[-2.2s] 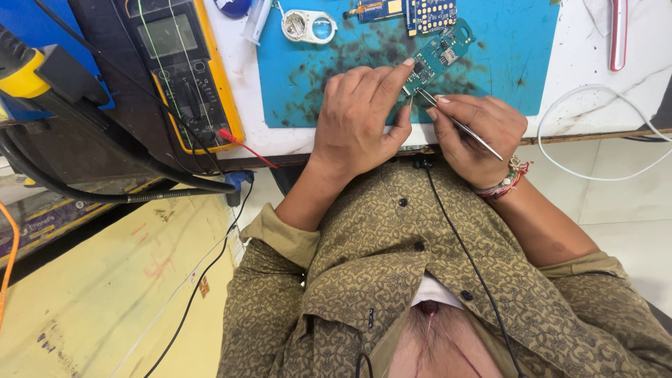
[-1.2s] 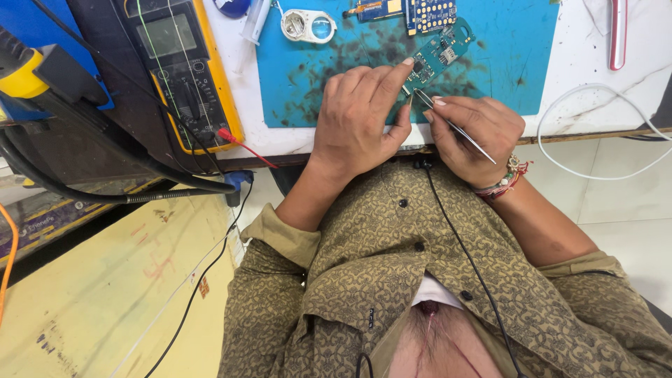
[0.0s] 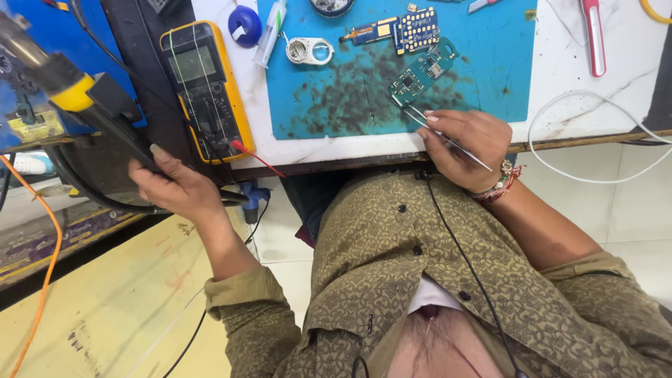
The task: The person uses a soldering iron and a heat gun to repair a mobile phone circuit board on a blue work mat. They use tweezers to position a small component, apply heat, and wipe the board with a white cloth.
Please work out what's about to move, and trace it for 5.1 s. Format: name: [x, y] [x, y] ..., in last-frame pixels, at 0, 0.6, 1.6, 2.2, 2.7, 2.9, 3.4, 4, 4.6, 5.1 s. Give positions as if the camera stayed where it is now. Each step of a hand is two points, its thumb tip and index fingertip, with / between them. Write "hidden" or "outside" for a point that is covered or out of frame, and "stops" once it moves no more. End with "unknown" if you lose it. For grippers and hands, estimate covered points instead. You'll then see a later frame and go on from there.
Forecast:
green circuit board: [423, 71] [423, 71] [423, 71] [423, 71] [425, 81] [417, 85] [416, 81] [405, 95] [391, 102] [390, 103]
metal tweezers: [448, 140] [414, 159] hidden hidden [477, 92] [446, 85] [451, 76] [443, 104] [430, 127] [440, 99]
black and yellow heat gun: [76, 94] [379, 78] [257, 93] [258, 122] [261, 152] [256, 162] [272, 149] [291, 132] [315, 118] [309, 117]
left hand: [158, 154]/[147, 151] [343, 165]/[314, 143] [219, 173]/[202, 142] [202, 220]/[200, 177] [160, 217]/[170, 189] [156, 211]/[176, 200] [193, 179]/[199, 169] [247, 148]/[240, 153] [284, 148]/[277, 151] [293, 106]/[280, 118]
right hand: [424, 130]/[433, 120] [395, 169]/[395, 168] [503, 231]/[595, 200] [591, 340]/outside [456, 98]/[443, 76] [444, 98]/[425, 78] [429, 99]/[433, 68] [409, 114]/[423, 93] [412, 130]/[407, 113] [416, 115]/[423, 78]

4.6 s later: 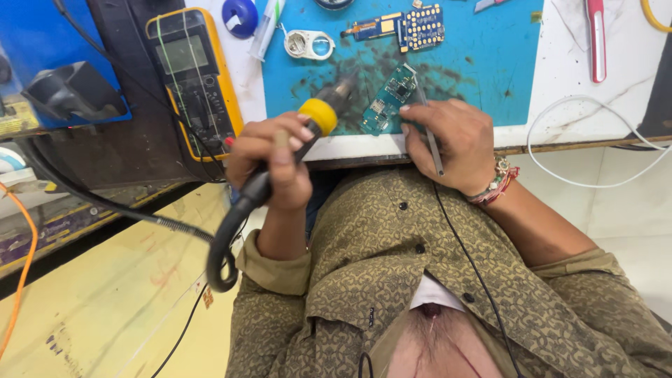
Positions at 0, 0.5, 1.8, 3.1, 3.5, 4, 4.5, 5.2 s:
green circuit board: [390, 100] [388, 101] [374, 104] [387, 100] stops
metal tweezers: [428, 126] [439, 98] [414, 93] [438, 98] [446, 101] stops
black and yellow heat gun: [317, 117] [311, 115] [321, 129] [348, 113] stops
left hand: [283, 147]/[275, 149] [293, 103]/[278, 115] [285, 155]/[279, 158] [318, 116]/[311, 126] stops
right hand: [410, 128]/[406, 111] [414, 113]/[423, 76] [390, 117]/[395, 79] [418, 97]/[420, 76] [423, 94]/[427, 83] [418, 95]/[425, 86] [416, 97]/[422, 89] [420, 94]/[427, 87]

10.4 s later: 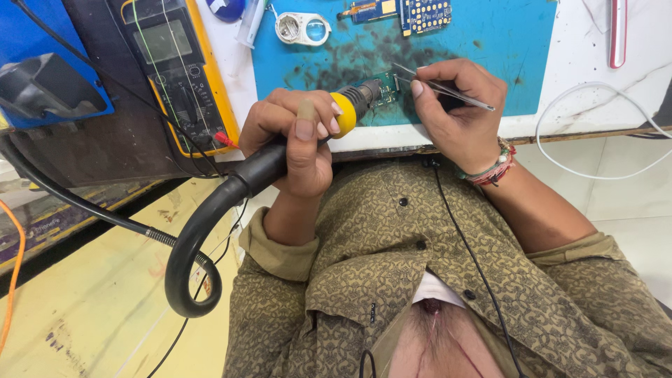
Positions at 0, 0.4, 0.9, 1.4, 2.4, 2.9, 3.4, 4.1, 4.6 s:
left hand: [306, 120]/[299, 130] [306, 120]/[299, 130] [306, 120]/[299, 130] [305, 121]/[299, 132] [306, 121]/[299, 132] [303, 120]/[299, 130] [303, 121]/[299, 132] [301, 122]/[298, 132] [298, 136]/[290, 143]

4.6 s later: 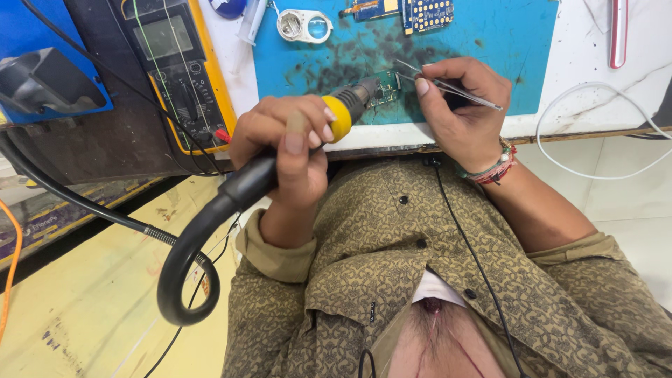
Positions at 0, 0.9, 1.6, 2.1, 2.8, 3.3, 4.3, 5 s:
green circuit board: [383, 89] [383, 89] [383, 89] [383, 89] [383, 89] [383, 89] [362, 86] [363, 87]
metal tweezers: [448, 87] [445, 89] [446, 90] [447, 90] [448, 90] [452, 83] [461, 82] [462, 85]
black and yellow heat gun: [336, 118] [1, 54] [18, 74] stops
left hand: [298, 132]/[289, 140] [23, 139]/[73, 113] [135, 168]/[166, 155] outside/[612, 369] [458, 363]/[504, 349] [350, 121]/[328, 94] [359, 111]/[335, 69] [363, 112]/[340, 73]
right hand: [423, 79]/[431, 71] [420, 82]/[425, 74] [420, 83]/[426, 75] [420, 84]/[428, 76] [421, 80]/[430, 78] [426, 75]/[433, 67] [442, 76]/[450, 70] [442, 79]/[450, 75]

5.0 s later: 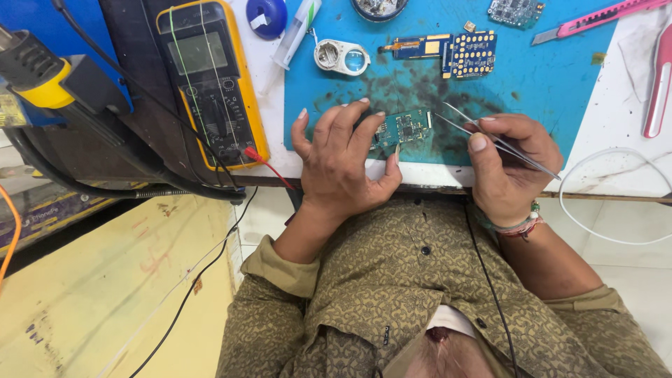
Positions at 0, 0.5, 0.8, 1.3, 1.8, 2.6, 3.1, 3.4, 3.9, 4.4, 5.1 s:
green circuit board: [397, 129] [397, 128] [398, 128] [398, 129] [398, 130] [399, 127] [396, 134] [400, 136] [410, 149] stops
metal tweezers: [499, 143] [496, 144] [495, 143] [480, 146] [479, 152] [485, 147] [489, 134] [488, 135] [487, 138] [485, 139] [488, 145]
left hand: [395, 155]/[378, 116] [394, 156]/[380, 114] [396, 155]/[379, 110] [396, 157]/[378, 118] [397, 157]/[378, 124] [397, 155]/[378, 121] [404, 153]/[387, 118] [410, 163]/[388, 124] [413, 181]/[403, 139] [415, 176]/[407, 137] [411, 173]/[411, 143]
right hand: [480, 134]/[488, 130] [475, 135]/[484, 130] [474, 136]/[483, 130] [452, 137]/[460, 128] [451, 140]/[458, 140] [458, 135]/[465, 131] [471, 127]/[472, 111] [466, 133]/[474, 112] [465, 129]/[468, 116] [464, 130]/[467, 117] [465, 131]/[471, 126]

